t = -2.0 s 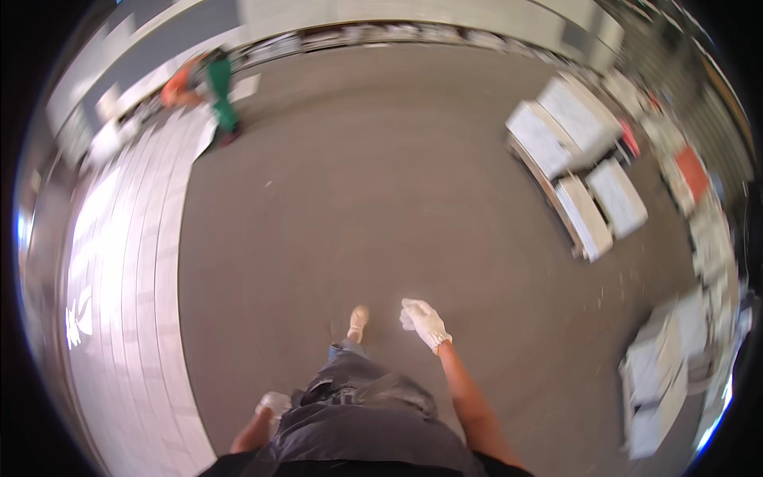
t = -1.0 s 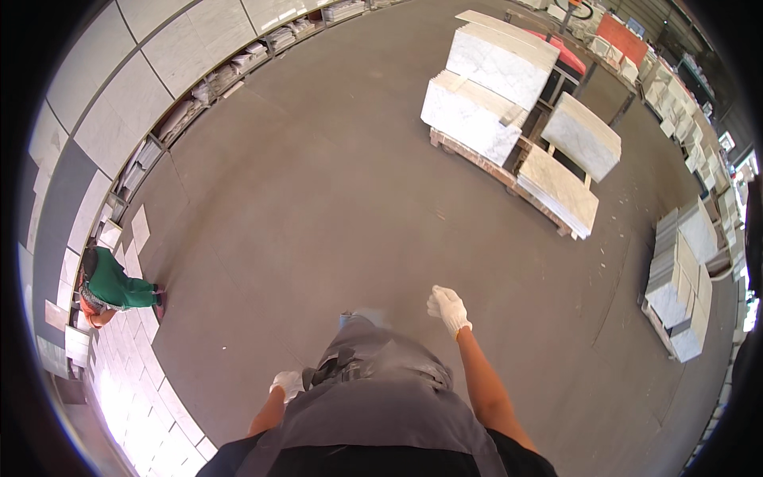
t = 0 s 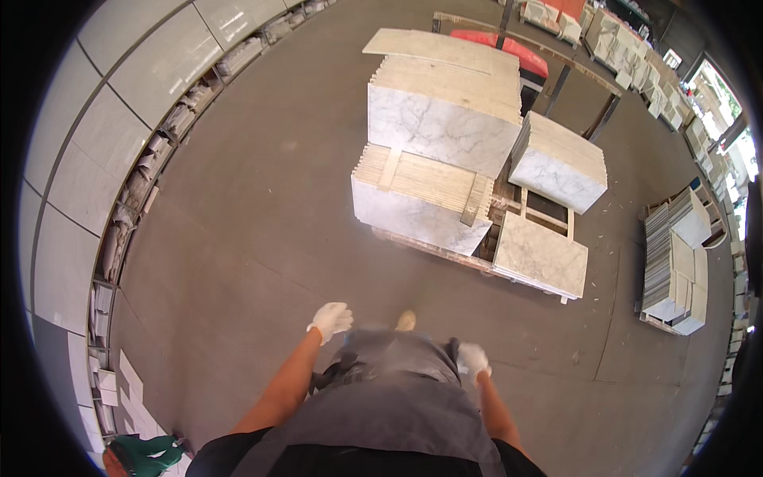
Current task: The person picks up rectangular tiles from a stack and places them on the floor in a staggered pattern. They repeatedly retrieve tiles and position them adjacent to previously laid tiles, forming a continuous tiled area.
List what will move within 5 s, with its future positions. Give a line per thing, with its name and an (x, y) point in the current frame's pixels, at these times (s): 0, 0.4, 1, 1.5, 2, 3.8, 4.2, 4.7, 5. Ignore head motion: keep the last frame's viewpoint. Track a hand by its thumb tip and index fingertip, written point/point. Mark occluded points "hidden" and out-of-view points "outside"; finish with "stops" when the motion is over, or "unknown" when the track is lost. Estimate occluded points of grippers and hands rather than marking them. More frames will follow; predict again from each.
white marble tile with grey veins: (440, 132) (440, 132) (440, 132) (440, 136) (437, 146) (349, 234) (306, 269) (265, 280) (229, 258)
left hand: (346, 307)/(347, 309) (342, 216)/(336, 222) (381, 90)/(369, 98) (377, 91)/(367, 99) (370, 95)/(361, 101) (265, 240)/(265, 238) (245, 329)/(251, 330) (223, 341)/(229, 340) (182, 310)/(188, 309)
right hand: (462, 358)/(463, 356) (478, 272)/(479, 276) (450, 294)/(450, 295) (483, 215)/(488, 223) (517, 130)/(529, 139) (411, 157)/(420, 165) (306, 168)/(324, 165) (245, 192)/(258, 183) (216, 177)/(230, 172)

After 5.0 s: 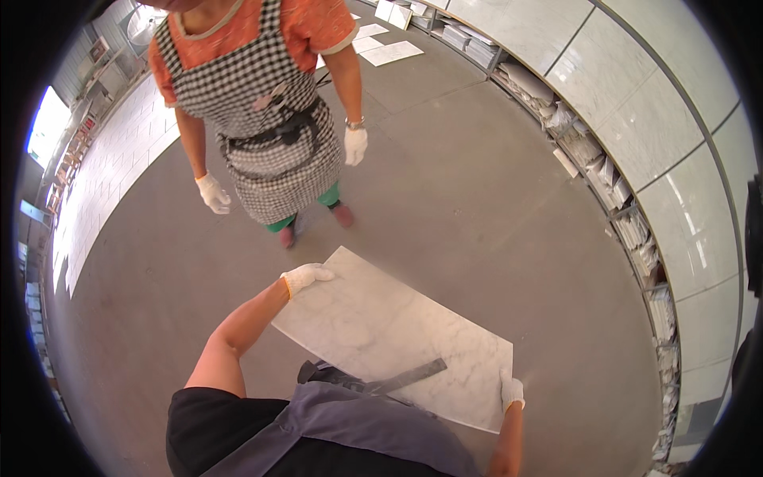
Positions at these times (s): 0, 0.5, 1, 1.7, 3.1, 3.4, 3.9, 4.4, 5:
white marble tile with grey veins: (396, 340) (446, 239) (424, 142) (385, 65) (349, 67) (345, 78) (363, 62) (366, 62) (352, 48)
left hand: (332, 277)/(339, 278) (400, 167)/(399, 172) (370, 103)/(368, 109) (334, 56)/(336, 62) (324, 36)/(324, 43) (324, 47)/(323, 54) (355, 29)/(356, 32) (353, 30)/(355, 32) (346, 14)/(347, 16)
right hand: (502, 372)/(501, 383) (541, 277)/(541, 298) (515, 152)/(521, 171) (437, 47)/(447, 56) (382, 54)/(390, 58) (377, 64)/(384, 67) (379, 47)/(376, 52) (385, 49)/(379, 56) (369, 34)/(364, 40)

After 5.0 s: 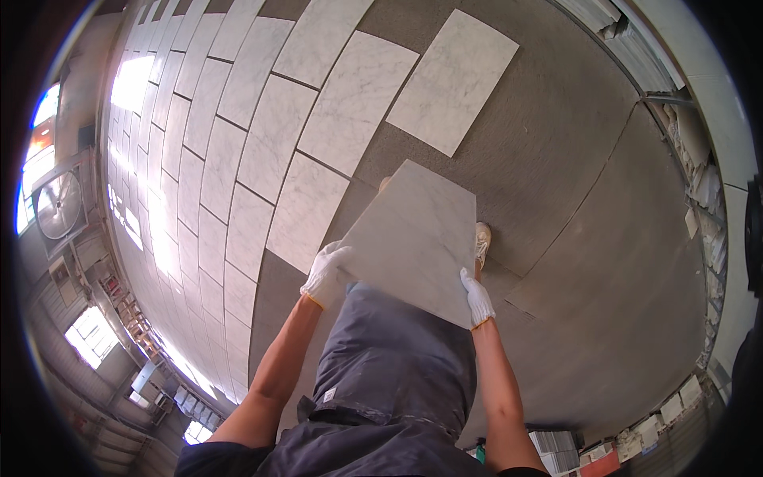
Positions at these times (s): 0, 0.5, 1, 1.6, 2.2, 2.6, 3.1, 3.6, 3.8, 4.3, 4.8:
white marble tile with grey veins: (411, 236) (384, 194) (380, 183) (381, 181) (381, 179) (386, 190) (368, 223) (383, 207) (389, 203) stops
left hand: (351, 251)/(358, 249) (316, 202)/(324, 203) (315, 187)/(321, 190) (319, 187)/(327, 189) (325, 191)/(329, 192) (375, 226)/(375, 224) (370, 271)/(373, 269) (368, 262)/(370, 265) (370, 257)/(370, 260) stops
right hand: (464, 269)/(455, 272) (433, 228)/(424, 228) (429, 215)/(418, 218) (430, 216)/(420, 218) (428, 229)/(423, 230) (432, 224)/(423, 230) (446, 277)/(455, 263) (451, 297)/(459, 281) (456, 295)/(462, 280) (452, 292)/(460, 276) (447, 288)/(455, 273)

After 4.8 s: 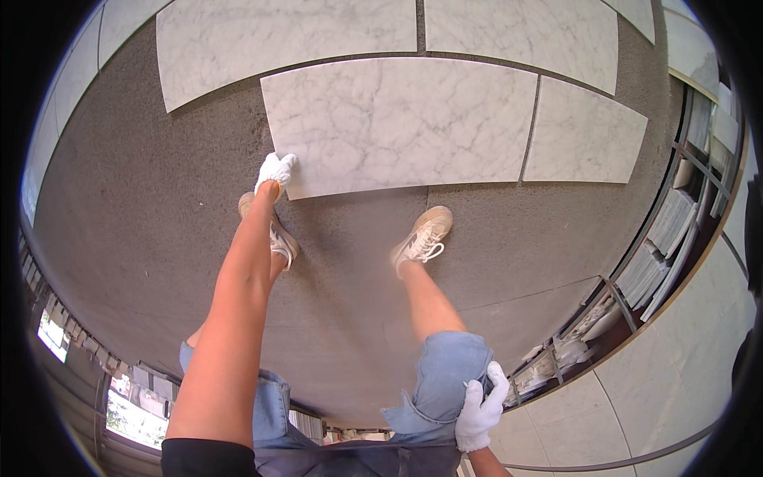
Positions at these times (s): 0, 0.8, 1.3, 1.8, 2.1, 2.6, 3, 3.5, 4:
white marble tile with grey veins: (403, 123) (404, 124) (368, 150) (368, 150) (368, 150) (368, 150) hidden hidden hidden
left hand: (295, 156)/(282, 157) (290, 162)/(283, 160) (245, 286)/(249, 275) (310, 461)/(312, 459) (429, 455)/(426, 451) outside outside/(313, 474) (344, 445)/(345, 444) (304, 464)/(303, 460)
right hand: (475, 385)/(493, 368) (477, 382)/(494, 365) (459, 371)/(482, 355) (406, 475)/(406, 443) (505, 420)/(506, 403) outside (268, 445)/(262, 436) (232, 453)/(233, 453) (233, 428)/(231, 422)

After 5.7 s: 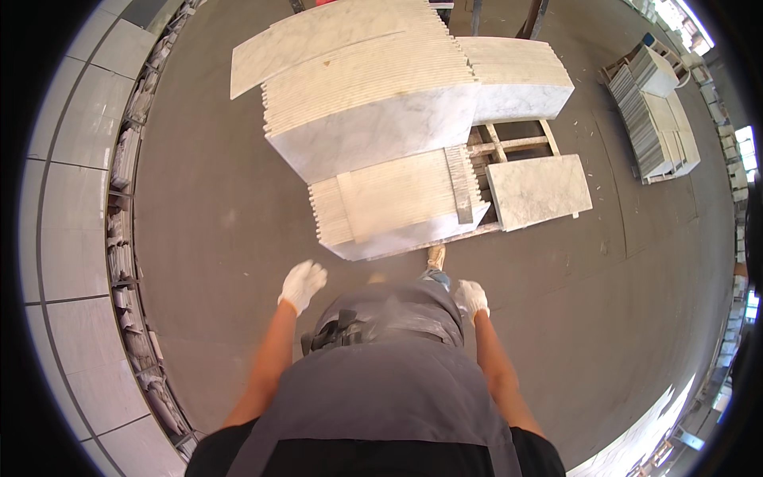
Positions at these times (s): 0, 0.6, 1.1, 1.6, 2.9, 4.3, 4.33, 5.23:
white marble tile with yellow streak: (379, 136) (379, 136) (379, 136) (384, 135) (389, 172) (393, 186) (393, 187) (404, 208)
left hand: (315, 271)/(318, 270) (338, 326)/(337, 334) (344, 342)/(347, 341) (355, 331)/(353, 331) (328, 166)/(336, 171) (336, 197)/(341, 195) (337, 199)/(341, 197) (351, 220)/(352, 219)
right hand: (459, 285)/(458, 286) (471, 94)/(485, 87) (467, 81)/(476, 83) (467, 81)/(476, 85) (496, 131)/(488, 135) (502, 152)/(488, 155) (503, 154)/(488, 157) (493, 182)/(492, 181)

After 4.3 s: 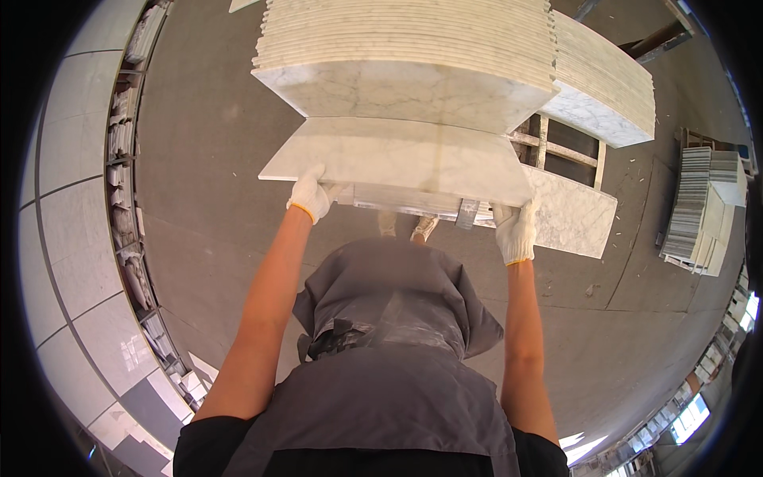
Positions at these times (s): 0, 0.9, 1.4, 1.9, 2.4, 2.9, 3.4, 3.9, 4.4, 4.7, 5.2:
white marble tile with yellow streak: (399, 157) (402, 186) (400, 183) (398, 164) (402, 210) (405, 210) (404, 209) (406, 165) (408, 135) (415, 140) (411, 149)
left hand: (321, 164)/(329, 160) (330, 195)/(334, 190) (327, 184)/(335, 180) (326, 153)/(336, 153) (335, 226)/(340, 220) (342, 233)/(347, 230) (334, 231)/(332, 225) (320, 145)/(327, 148) (327, 104)/(326, 122) (327, 104)/(326, 122) (326, 120)/(327, 134)
right hand: (537, 196)/(521, 183) (509, 221)/(510, 214) (520, 209)/(514, 201) (526, 181)/(518, 172) (494, 247)/(491, 240) (491, 250)/(480, 246) (497, 255)/(496, 246) (544, 177)/(537, 176) (550, 137)/(539, 148) (551, 125)/(584, 114) (458, 69)/(469, 35)

